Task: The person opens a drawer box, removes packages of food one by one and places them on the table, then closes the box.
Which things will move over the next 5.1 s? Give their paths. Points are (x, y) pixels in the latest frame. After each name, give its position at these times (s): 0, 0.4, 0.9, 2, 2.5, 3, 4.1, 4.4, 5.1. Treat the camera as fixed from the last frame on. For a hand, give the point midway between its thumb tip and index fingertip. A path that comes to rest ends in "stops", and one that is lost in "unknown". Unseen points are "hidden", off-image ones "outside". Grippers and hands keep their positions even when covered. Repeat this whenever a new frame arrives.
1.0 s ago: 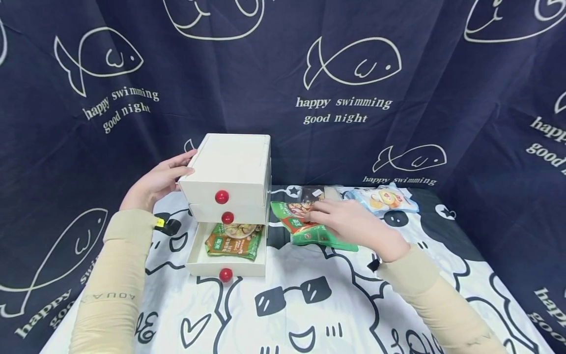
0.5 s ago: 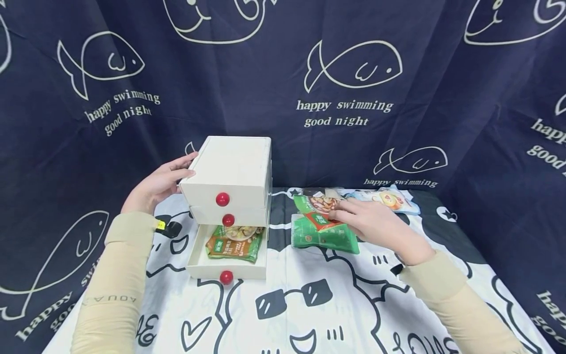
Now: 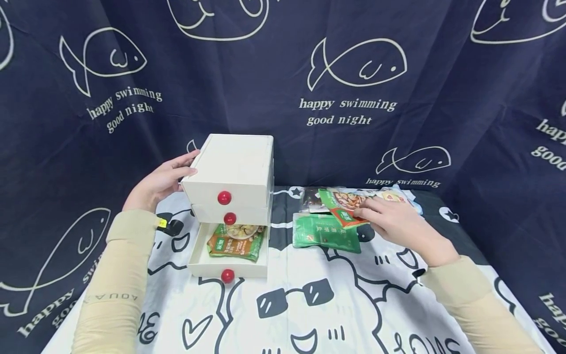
green and red food packet: (346, 206) (365, 208) (379, 212) (386, 231) (388, 234) (389, 237) (389, 238) (395, 239) (395, 239)
right hand: (368, 217) (386, 218) (399, 224) (404, 239) (404, 242) (404, 248) (396, 248) (389, 241) (370, 236)

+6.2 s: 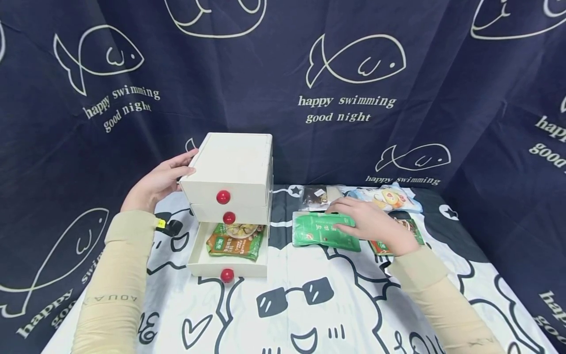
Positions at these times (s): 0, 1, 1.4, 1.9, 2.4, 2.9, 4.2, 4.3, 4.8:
right hand: (335, 222) (308, 222) (297, 221) (279, 226) (264, 232) (252, 242) (239, 255) (239, 254) (237, 250)

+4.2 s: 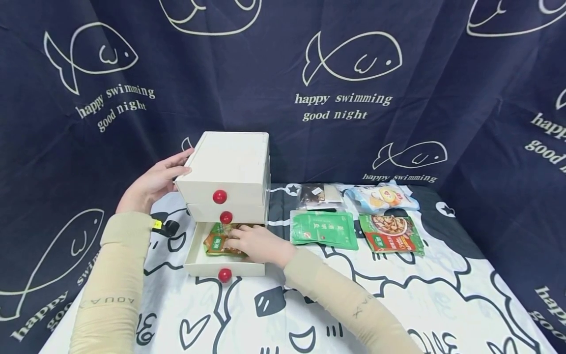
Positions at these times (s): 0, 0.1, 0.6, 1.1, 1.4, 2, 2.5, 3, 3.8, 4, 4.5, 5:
green and orange-brown food packet: (229, 241) (229, 241) (228, 240) (227, 240) (227, 240) (226, 241) (222, 239) (219, 241) (218, 238) (221, 236) (230, 234) (247, 232)
right hand: (236, 255) (236, 254) (234, 249) (233, 245) (233, 244) (232, 249) (230, 243) (230, 244) (234, 239) (238, 237) (252, 233) (267, 231)

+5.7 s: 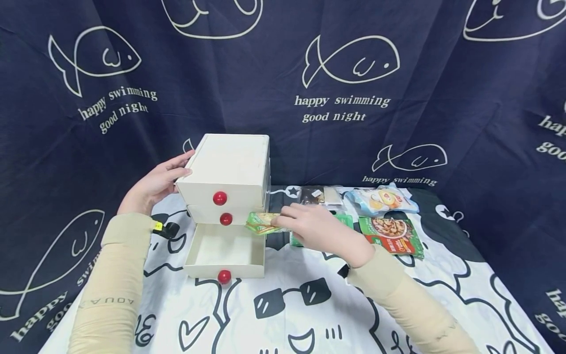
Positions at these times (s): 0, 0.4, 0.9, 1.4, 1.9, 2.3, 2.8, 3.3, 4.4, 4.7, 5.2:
green and orange-brown food packet: (267, 222) (281, 223) (294, 207) (308, 218) (320, 229) (313, 252) (315, 271) (315, 277) (313, 281) (317, 283) (317, 283)
right hand: (289, 226) (301, 227) (314, 231) (326, 244) (334, 254) (333, 269) (330, 279) (327, 289) (322, 294) (316, 289) (302, 280)

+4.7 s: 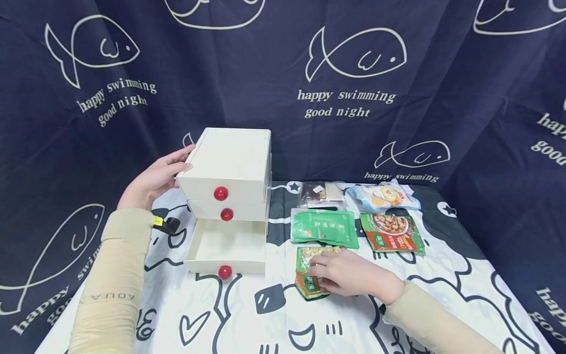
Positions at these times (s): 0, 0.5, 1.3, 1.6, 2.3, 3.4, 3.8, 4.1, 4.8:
right hand: (318, 281) (305, 273) (278, 261) (268, 259) (242, 263) (221, 285) stops

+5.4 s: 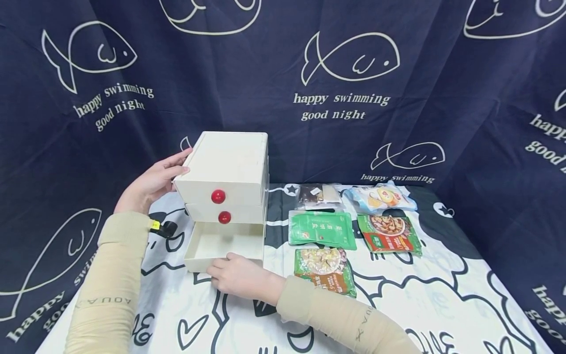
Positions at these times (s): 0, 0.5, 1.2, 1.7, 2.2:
white drawer with red knob: (225, 251) (226, 250) (227, 242) (229, 236) (228, 232)
right hand: (223, 281) (224, 277) (229, 261) (231, 251) (231, 245)

